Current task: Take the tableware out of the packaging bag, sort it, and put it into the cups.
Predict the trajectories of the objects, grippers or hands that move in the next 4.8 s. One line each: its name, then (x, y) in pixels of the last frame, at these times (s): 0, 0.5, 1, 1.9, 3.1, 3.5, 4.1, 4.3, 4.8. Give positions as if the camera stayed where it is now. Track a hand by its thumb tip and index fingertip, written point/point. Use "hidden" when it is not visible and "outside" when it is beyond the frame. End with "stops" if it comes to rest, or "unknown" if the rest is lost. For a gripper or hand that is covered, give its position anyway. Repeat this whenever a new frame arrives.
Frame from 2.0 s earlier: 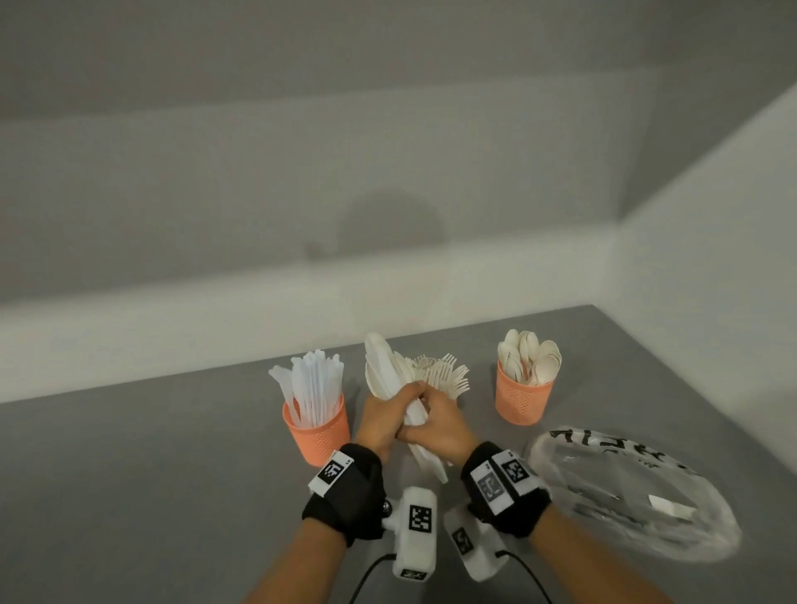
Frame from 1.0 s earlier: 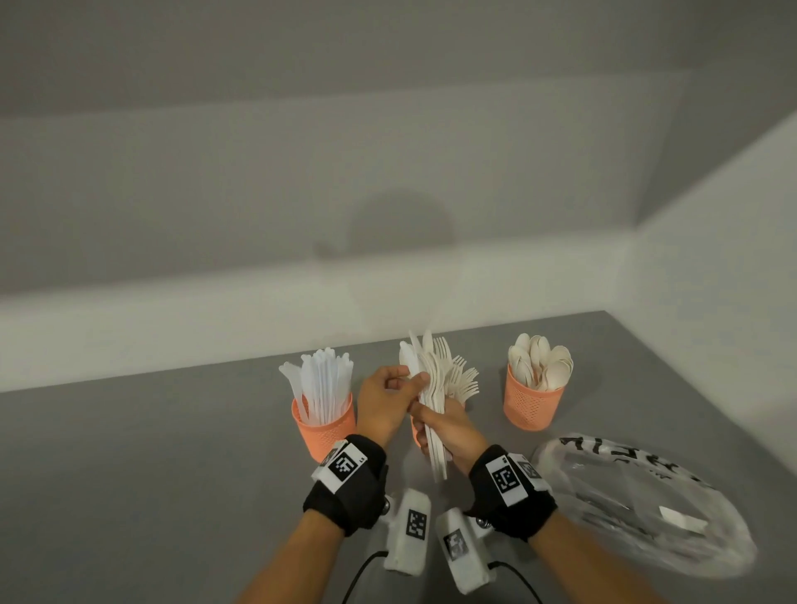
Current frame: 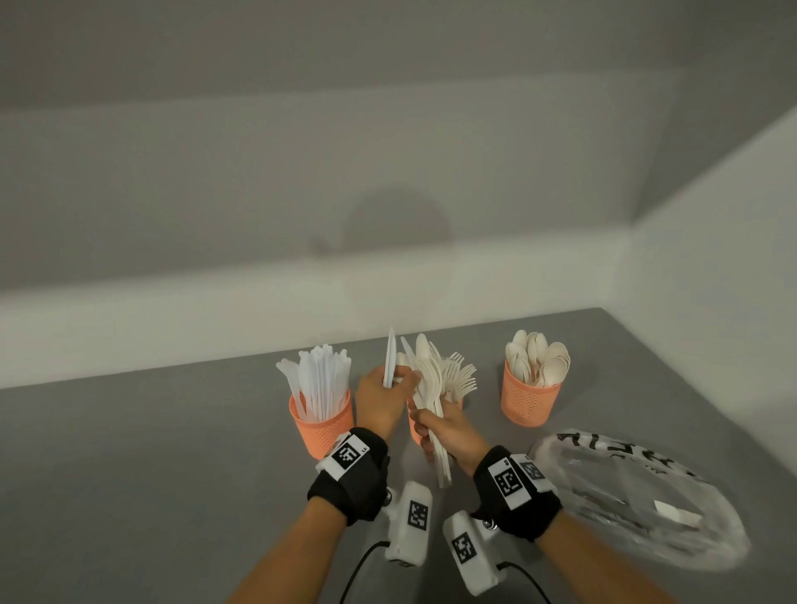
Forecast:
bunch of white plastic cutlery: (431, 399) (437, 397) (434, 390) (426, 386) (429, 393) (424, 395) (425, 379) (426, 384) (427, 392)
few white plastic knives: (390, 364) (390, 377) (285, 339) (310, 367) hidden hidden hidden hidden hidden
left hand: (415, 369)/(410, 370) (405, 369)/(411, 376) (302, 314)/(317, 346) (308, 357)/(310, 368) (381, 359)/(402, 373) (397, 372)/(413, 381) (436, 375)/(419, 382) (410, 364)/(412, 382) (332, 328)/(348, 334)
right hand: (412, 413)/(410, 414) (409, 386)/(405, 404) (410, 388)/(420, 404) (400, 382)/(413, 404) (404, 384)/(393, 395) (399, 397)/(398, 403) (416, 399)/(425, 391) (408, 407)/(416, 394) (410, 404)/(408, 398)

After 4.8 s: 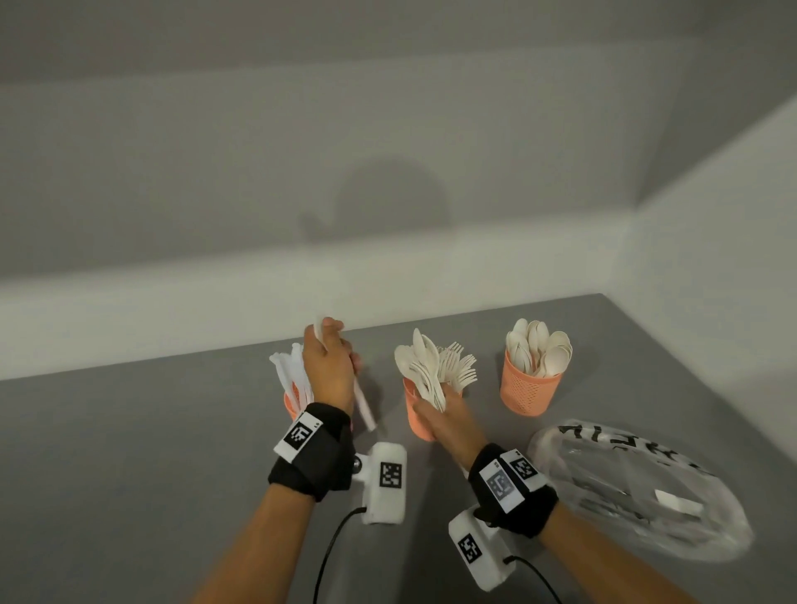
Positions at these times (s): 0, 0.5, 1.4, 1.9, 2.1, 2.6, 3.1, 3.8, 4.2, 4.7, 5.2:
bunch of white plastic cutlery: (427, 384) (428, 381) (429, 373) (431, 374) (428, 378) (431, 378) (484, 348) (569, 316) (554, 334) (555, 334) (559, 339)
bunch of white plastic forks: hidden (397, 375) (382, 363) (398, 356) (397, 355) (400, 351) (353, 328) (362, 332) (375, 336) (408, 333) (394, 358)
left hand: (328, 320)/(344, 326) (411, 373)/(422, 378) (415, 350)/(408, 357) (430, 352)/(416, 346) (426, 354)/(405, 333) (412, 338)/(408, 340) (358, 294)/(359, 304) (364, 307)/(376, 321) (380, 313)/(391, 330) (414, 320)/(416, 332) (401, 342)/(398, 351)
right hand: (410, 396)/(407, 390) (427, 383)/(420, 389) (418, 376)/(420, 376) (418, 386)/(417, 371) (414, 389)/(411, 383) (420, 390)/(407, 376) (456, 351)/(457, 363) (552, 304)/(547, 328) (528, 326)/(534, 321) (537, 318)/(538, 315) (560, 315)/(546, 312)

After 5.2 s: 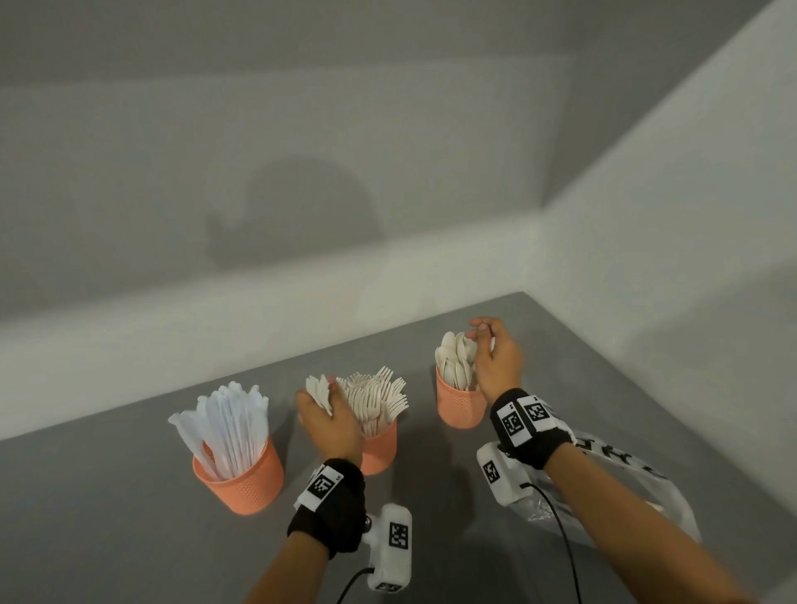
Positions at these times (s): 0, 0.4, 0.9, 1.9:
left hand: (326, 375)/(324, 385) (367, 385)/(359, 356) (360, 400)/(353, 366) (395, 375)/(376, 351)
right hand: (484, 325)/(472, 323) (464, 333)/(463, 319) (445, 349)/(449, 333) (429, 353)/(440, 331)

